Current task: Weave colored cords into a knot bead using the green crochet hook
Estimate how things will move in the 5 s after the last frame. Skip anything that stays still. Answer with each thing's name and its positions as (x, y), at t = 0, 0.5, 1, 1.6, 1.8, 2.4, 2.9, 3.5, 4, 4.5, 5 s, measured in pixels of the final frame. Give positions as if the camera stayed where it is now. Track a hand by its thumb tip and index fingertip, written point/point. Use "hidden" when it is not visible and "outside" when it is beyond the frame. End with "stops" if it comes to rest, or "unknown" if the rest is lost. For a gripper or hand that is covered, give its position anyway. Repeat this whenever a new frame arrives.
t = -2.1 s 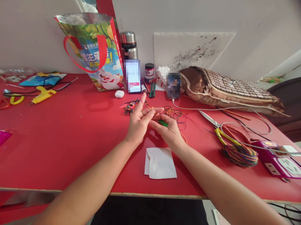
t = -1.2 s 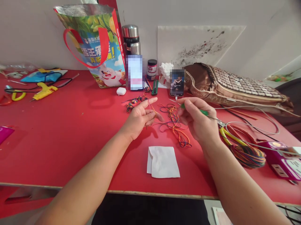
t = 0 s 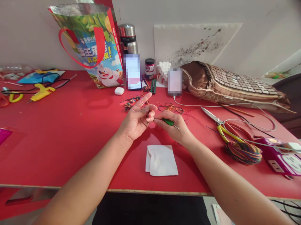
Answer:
green crochet hook: (168, 122) (174, 118) (170, 120) (196, 113) (195, 114) (186, 116) (172, 124) (171, 121) (168, 125) (170, 123) (179, 121)
loose multicolored cord: (166, 111) (164, 113) (167, 112) (167, 119) (168, 119) (166, 122) (158, 121) (158, 121) (157, 119) (158, 121) (160, 123)
left hand: (153, 107)/(151, 91) (155, 107)/(153, 92) (157, 106)/(157, 91) (158, 110)/(159, 99) (158, 111)/(160, 100) (157, 111)/(159, 102) (155, 110)/(156, 101) (157, 112)/(159, 102) (157, 109)/(158, 98) (161, 110)/(161, 96) (158, 111)/(163, 97)
right hand: (153, 121)/(153, 124) (156, 116)/(158, 118) (152, 121)/(158, 122) (180, 102)/(177, 107) (173, 108)/(172, 106) (166, 116)/(165, 113) (161, 119)/(154, 115) (160, 119)/(155, 116) (159, 118)/(154, 115) (160, 115)/(158, 113) (164, 116)/(160, 114)

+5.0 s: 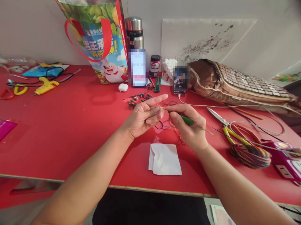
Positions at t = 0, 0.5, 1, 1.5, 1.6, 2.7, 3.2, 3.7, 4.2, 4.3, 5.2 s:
green crochet hook: (186, 119) (192, 116) (195, 113) (194, 112) (192, 112) (188, 113) (186, 111) (183, 120) (181, 121) (181, 121) (187, 114)
left hand: (164, 108)/(170, 95) (162, 109)/(169, 97) (163, 112)/(172, 97) (165, 114)/(175, 105) (165, 111)/(174, 101) (166, 107)/(170, 93) (166, 108)/(172, 97) (167, 109)/(170, 94) (166, 107)/(161, 84) (166, 107)/(161, 84) (158, 107)/(161, 87)
right hand: (170, 114)/(167, 111) (177, 111)/(173, 109) (182, 111)/(178, 110) (186, 108)/(181, 110) (185, 106)/(179, 108) (178, 105)/(174, 107) (178, 104)/(173, 106) (171, 110)/(169, 110) (171, 114)/(169, 109) (171, 114)/(169, 109) (177, 107)/(173, 106)

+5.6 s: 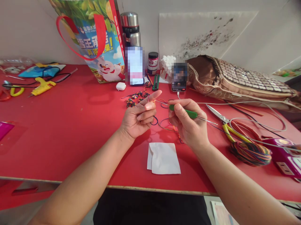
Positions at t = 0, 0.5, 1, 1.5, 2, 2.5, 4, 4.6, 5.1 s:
green crochet hook: (185, 112) (187, 112) (185, 111) (175, 108) (181, 113) (187, 112) (180, 118) (183, 114) (190, 110)
loose multicolored cord: (163, 119) (164, 119) (163, 120) (164, 121) (169, 121) (175, 121) (164, 119) (168, 121) (172, 121)
left hand: (152, 105)/(156, 88) (150, 107)/(155, 88) (158, 109)/(167, 92) (164, 110)/(171, 100) (166, 115)/(175, 106) (166, 118)/(175, 110) (165, 109)/(167, 98) (162, 111)/(166, 103) (162, 114)/(171, 107)
right hand: (175, 106)/(171, 105) (177, 105)/(172, 106) (178, 103)/(173, 105) (176, 99)/(171, 104) (180, 95)/(176, 111) (185, 93)/(178, 112) (168, 112)/(165, 114) (171, 108)/(169, 114) (178, 104)/(177, 111)

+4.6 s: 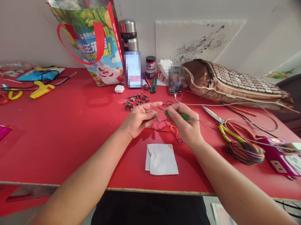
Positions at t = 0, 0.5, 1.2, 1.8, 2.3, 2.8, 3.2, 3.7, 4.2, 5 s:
green crochet hook: (180, 116) (186, 112) (179, 112) (177, 111) (175, 112) (177, 111) (177, 111) (174, 111) (174, 112) (175, 110)
loose multicolored cord: (165, 122) (169, 122) (166, 122) (164, 121) (161, 119) (161, 118) (161, 120) stops
left hand: (159, 113)/(164, 105) (160, 116)/(168, 109) (163, 115)/(170, 104) (158, 111)/(164, 98) (159, 111)/(160, 95) (160, 109)/(155, 91) (158, 110)/(156, 92) (157, 110)/(160, 91) stops
right hand: (168, 109)/(167, 115) (175, 106)/(173, 112) (174, 104)/(170, 110) (171, 103)/(168, 109) (167, 107)/(164, 110) (170, 103)/(167, 106) (171, 103)/(166, 107) (168, 106)/(164, 108) (169, 108)/(164, 110) (171, 104)/(166, 107)

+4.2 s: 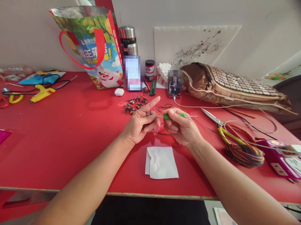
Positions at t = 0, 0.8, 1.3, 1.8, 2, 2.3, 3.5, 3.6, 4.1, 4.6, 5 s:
left hand: (160, 115)/(162, 96) (158, 112)/(161, 94) (158, 113)/(161, 93) (160, 113)/(160, 93) (159, 112)/(158, 91) (160, 111)/(154, 91) (159, 112)/(156, 93) (159, 112)/(155, 93) (159, 112)/(156, 94) (155, 111)/(154, 92) (154, 111)/(154, 92)
right hand: (168, 112)/(164, 114) (170, 107)/(165, 110) (170, 108)/(166, 112) (172, 107)/(167, 111) (171, 105)/(167, 108) (169, 107)/(165, 110) (168, 112)/(163, 110) (168, 112)/(163, 110) (167, 114)/(162, 110) (171, 110)/(164, 110) (172, 110)/(165, 110)

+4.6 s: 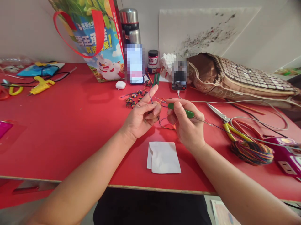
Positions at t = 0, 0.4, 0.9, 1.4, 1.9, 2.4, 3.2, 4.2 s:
left hand: (158, 105)/(157, 85) (157, 105)/(157, 84) (155, 104)/(157, 84) (152, 104)/(157, 85) (147, 105)/(160, 91) (145, 107)/(160, 94) (143, 109)/(164, 98) (160, 109)/(169, 95)

